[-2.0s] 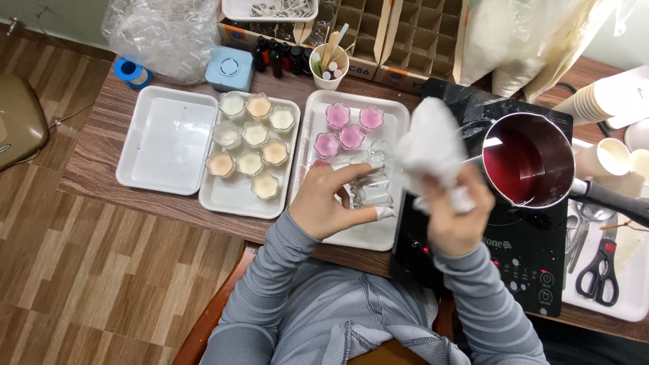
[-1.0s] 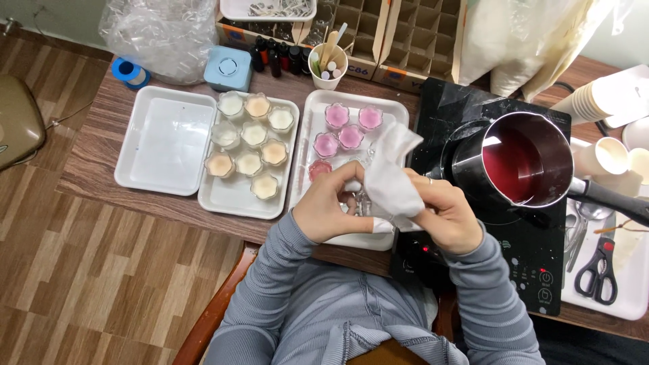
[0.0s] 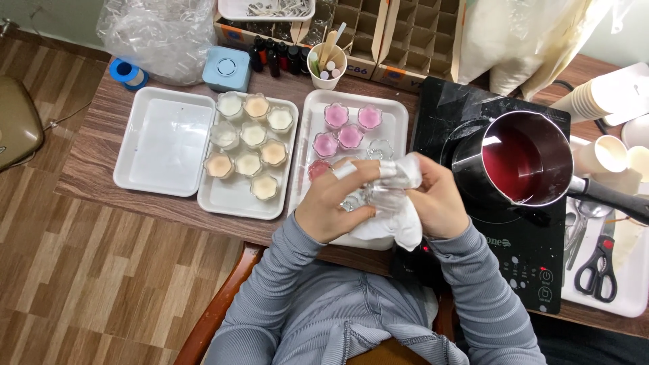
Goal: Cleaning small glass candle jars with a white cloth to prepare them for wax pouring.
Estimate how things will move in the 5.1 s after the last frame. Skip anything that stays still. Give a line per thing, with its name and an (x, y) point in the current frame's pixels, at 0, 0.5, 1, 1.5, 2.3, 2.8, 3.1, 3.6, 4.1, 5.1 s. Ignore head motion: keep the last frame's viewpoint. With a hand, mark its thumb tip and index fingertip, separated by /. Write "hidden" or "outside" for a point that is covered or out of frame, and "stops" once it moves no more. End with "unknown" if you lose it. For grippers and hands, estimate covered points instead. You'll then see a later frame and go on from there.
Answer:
white cloth: (398, 208) (434, 173) (395, 192) (397, 199) (393, 203) (389, 197) (390, 201) (397, 195) (415, 185) (410, 198)
small clear glass jar: (379, 193) (374, 180) (375, 184) (373, 172) (375, 184) (373, 186) (374, 171) (380, 165) (394, 168) (382, 183)
left hand: (375, 212)/(381, 171) (366, 190)/(365, 160) (373, 178)/(383, 171) (377, 185)/(376, 159) (369, 170)/(382, 175) (368, 167)/(378, 178) (374, 177)/(376, 155) (383, 183)/(371, 150) (375, 179)/(381, 153) (387, 203)/(376, 169)
right hand: (388, 188)/(389, 174) (439, 167)/(435, 144) (390, 210)/(390, 199) (399, 204)/(390, 200) (393, 208)/(394, 201) (396, 199)/(398, 202) (397, 198)/(388, 179) (400, 187)/(395, 173) (398, 186)/(406, 165) (405, 197)/(403, 186)

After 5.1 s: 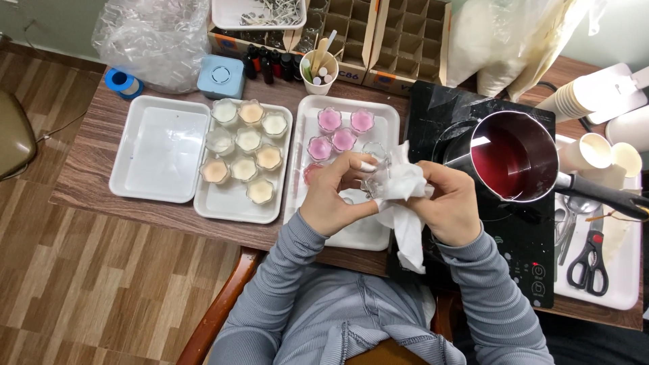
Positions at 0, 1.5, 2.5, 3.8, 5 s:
white cloth: (405, 198) (456, 224) (427, 189) (379, 105) (381, 98)
small clear glass jar: (377, 182) (367, 198) hidden (375, 170) (375, 170)
left hand: (382, 202)/(371, 169) (373, 206)/(374, 191) (405, 219)/(407, 184) outside (344, 5)/(338, 10)
right hand: (400, 197)/(398, 186) (509, 144)/(512, 171) (487, 163)/(429, 154) (369, 95)/(372, 107) (376, 107)/(391, 82)

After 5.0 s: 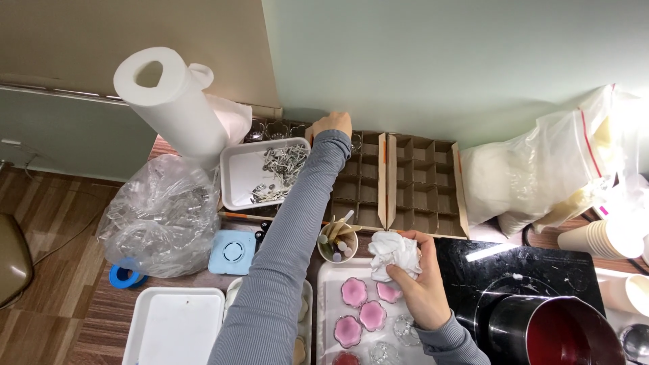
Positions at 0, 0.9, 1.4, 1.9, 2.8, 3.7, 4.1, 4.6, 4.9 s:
white cloth: (393, 255) (401, 267) (408, 298) (367, 359) (372, 353) (378, 364) outside (407, 337) (397, 352)
small clear glass jar: hidden (362, 135) (356, 232) (331, 321) (345, 331) (356, 341) (367, 340) (371, 337) (377, 332)
left hand: (340, 131)/(335, 135) (357, 130)/(350, 127) (355, 220)/(355, 218) (331, 309)/(344, 300) (344, 341)/(342, 300) (350, 345)/(360, 319) (360, 348)/(373, 324) (353, 340)/(364, 314) (372, 345)/(380, 323)
right hand: (389, 268)/(402, 236) (399, 269)/(410, 262) (413, 303)/(433, 295) outside/(372, 360) outside outside outside (422, 357)/outside outside/(395, 352)

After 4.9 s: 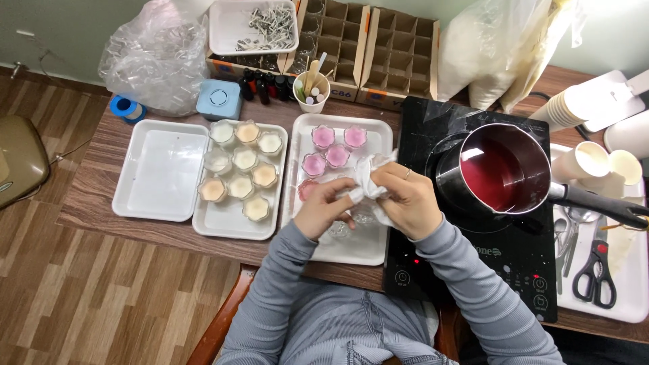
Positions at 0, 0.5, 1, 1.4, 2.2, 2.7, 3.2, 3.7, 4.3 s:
white cloth: (371, 182) (390, 189) (377, 178) (382, 176) (385, 191) (367, 204) (377, 197) (382, 190) (396, 182)
small clear glass jar: (359, 191) (366, 183) (355, 177) (359, 179) (364, 188) (356, 189) (361, 186) (365, 181) (372, 179)
left hand: (354, 197)/(363, 186) (355, 191)/(357, 170) (353, 181)/(356, 169) (355, 185)/(355, 165) (360, 193)/(369, 174) (342, 178)/(357, 200) (361, 197)/(366, 176) (367, 200)/(357, 165) (367, 203)/(353, 162)
right hand: (375, 195)/(370, 181) (395, 182)/(388, 174) (369, 208)/(366, 190) (366, 203)/(372, 189) (361, 212)/(370, 191) (361, 224)/(357, 206) (366, 218)/(366, 193) (378, 207)/(370, 192) (381, 197)/(381, 179)

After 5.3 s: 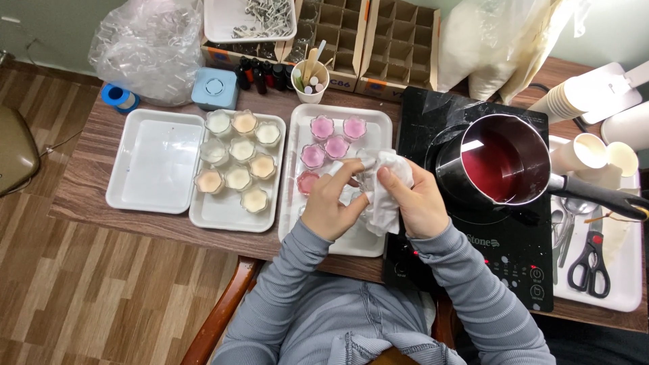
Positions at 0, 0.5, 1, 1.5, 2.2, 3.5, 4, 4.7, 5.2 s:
white cloth: (385, 191) (366, 197) (378, 186) (387, 204) (387, 202) (380, 120) (369, 106) (356, 157) (365, 154)
small clear glass jar: (369, 180) (356, 187) (354, 182) (370, 200) (367, 193) (383, 130) hidden hidden hidden
left hand: (369, 196)/(366, 164) (351, 188)/(361, 186) (349, 186)/(352, 166) (366, 199)/(377, 195) (363, 208)/(358, 185) (326, 172)/(322, 154) (319, 170)/(315, 155) (336, 165)/(347, 136) (314, 59)/(316, 44)
right hand: (386, 170)/(373, 161) (375, 216)/(368, 202) (380, 197)/(382, 188) (372, 196)/(377, 182) (388, 196)/(377, 183) (393, 119)/(394, 118) (384, 105)/(380, 103) (366, 151)/(358, 132) (368, 145)/(359, 131)

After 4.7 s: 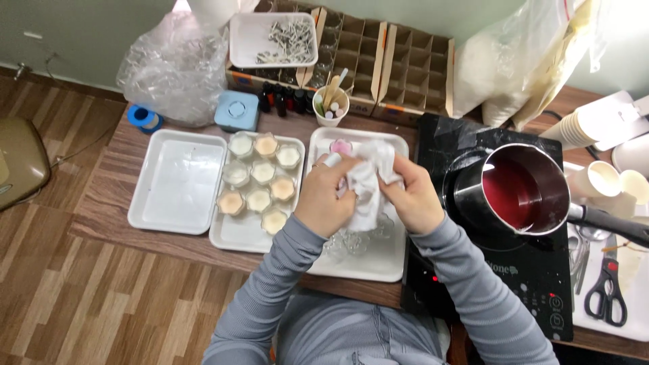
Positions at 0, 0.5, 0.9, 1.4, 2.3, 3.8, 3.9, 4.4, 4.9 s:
white cloth: (369, 180) (376, 176) (368, 171) (370, 168) (370, 174) (366, 162) (365, 157) (363, 151) (376, 149)
small clear glass jar: hidden hidden hidden hidden hidden hidden hidden (335, 33) (332, 83)
left hand: (349, 189)/(361, 160) (328, 84)/(330, 70) (325, 34)/(326, 32) (328, 35)/(326, 35) (340, 50)/(327, 44) (331, 56)/(330, 49) (332, 57)/(331, 52) (338, 30)/(334, 25) (317, 65)/(328, 67)
right hand: (379, 175)/(371, 156) (380, 167)/(371, 153) (372, 164)/(364, 152) (374, 160)/(365, 150) (375, 171)/(368, 159) (371, 160)/(367, 143) (370, 153)/(367, 137) (369, 146)/(365, 132) (381, 147)/(381, 126)

